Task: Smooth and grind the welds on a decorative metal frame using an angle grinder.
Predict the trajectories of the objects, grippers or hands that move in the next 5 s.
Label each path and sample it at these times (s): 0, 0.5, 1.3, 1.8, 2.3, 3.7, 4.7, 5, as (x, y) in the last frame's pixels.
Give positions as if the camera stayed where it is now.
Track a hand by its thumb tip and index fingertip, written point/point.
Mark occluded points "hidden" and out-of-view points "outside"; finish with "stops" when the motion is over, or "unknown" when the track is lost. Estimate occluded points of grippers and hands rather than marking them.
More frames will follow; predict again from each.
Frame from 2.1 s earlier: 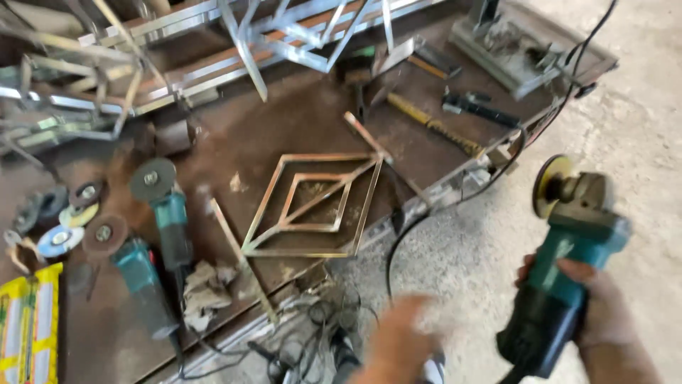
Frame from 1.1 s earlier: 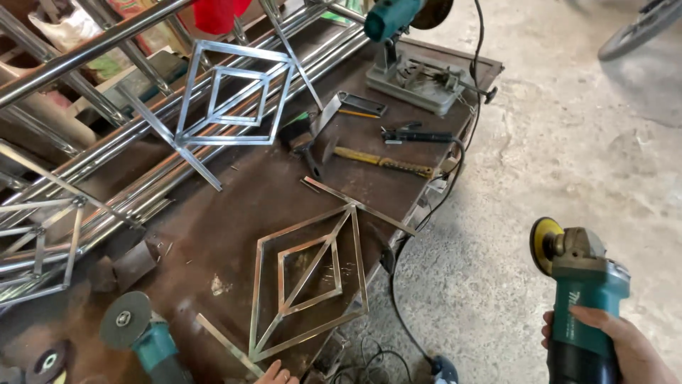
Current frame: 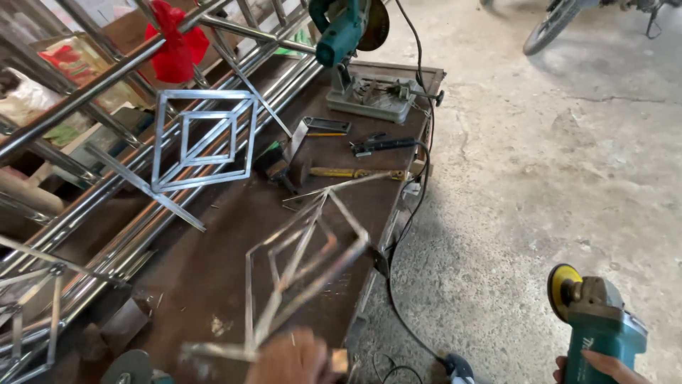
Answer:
teal angle grinder with yellow-backed disc: (601, 336) (550, 373) outside outside outside outside outside outside
diamond-pattern welded metal frame: (298, 261) (205, 341) (244, 342) (242, 351) (232, 342) (216, 351) (212, 344) (213, 345)
left hand: (326, 327)/(308, 322) (276, 304)/(228, 304) (289, 333)/(224, 337) (274, 329)/(214, 340) (277, 314)/(216, 322) (279, 313)/(217, 317) (272, 285)/(210, 294) (277, 282)/(209, 297)
right hand: (599, 357)/(592, 343) outside outside outside outside (397, 373)/outside (400, 371)/outside (401, 371)/outside

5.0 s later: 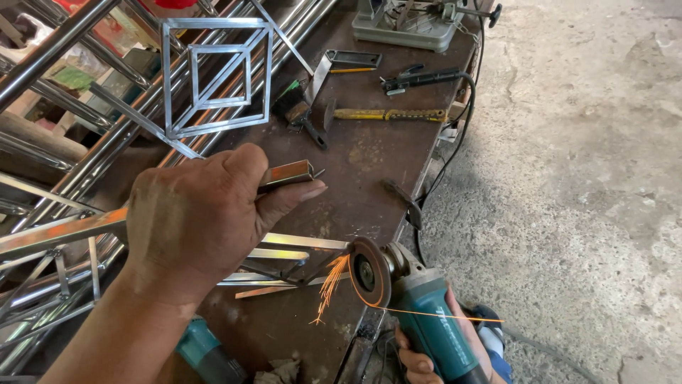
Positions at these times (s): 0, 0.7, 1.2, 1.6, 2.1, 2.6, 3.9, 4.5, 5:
teal angle grinder with yellow-backed disc: (426, 311) (421, 316) (380, 294) (376, 293) (378, 290) (379, 291) (406, 320) (423, 333) (449, 292)
diamond-pattern welded metal frame: (243, 259) (227, 264) (222, 249) (222, 240) (222, 236) (227, 234) (258, 316) (264, 339) (239, 267)
left hand: (316, 188)/(232, 204) (303, 152)/(235, 172) (297, 124)/(235, 148) (296, 119)/(233, 144) (300, 118)/(238, 143) (298, 113)/(236, 142) (375, 202)/(303, 239) (369, 236)/(303, 273) (308, 174)/(251, 202)
right hand: (443, 286)/(413, 340) (447, 290)/(398, 304) (398, 271)/(362, 315) (393, 271)/(357, 300) (397, 268)/(360, 309) (404, 263)/(358, 285) (430, 302)/(429, 324) (446, 314)/(447, 326) (467, 299)/(474, 288)

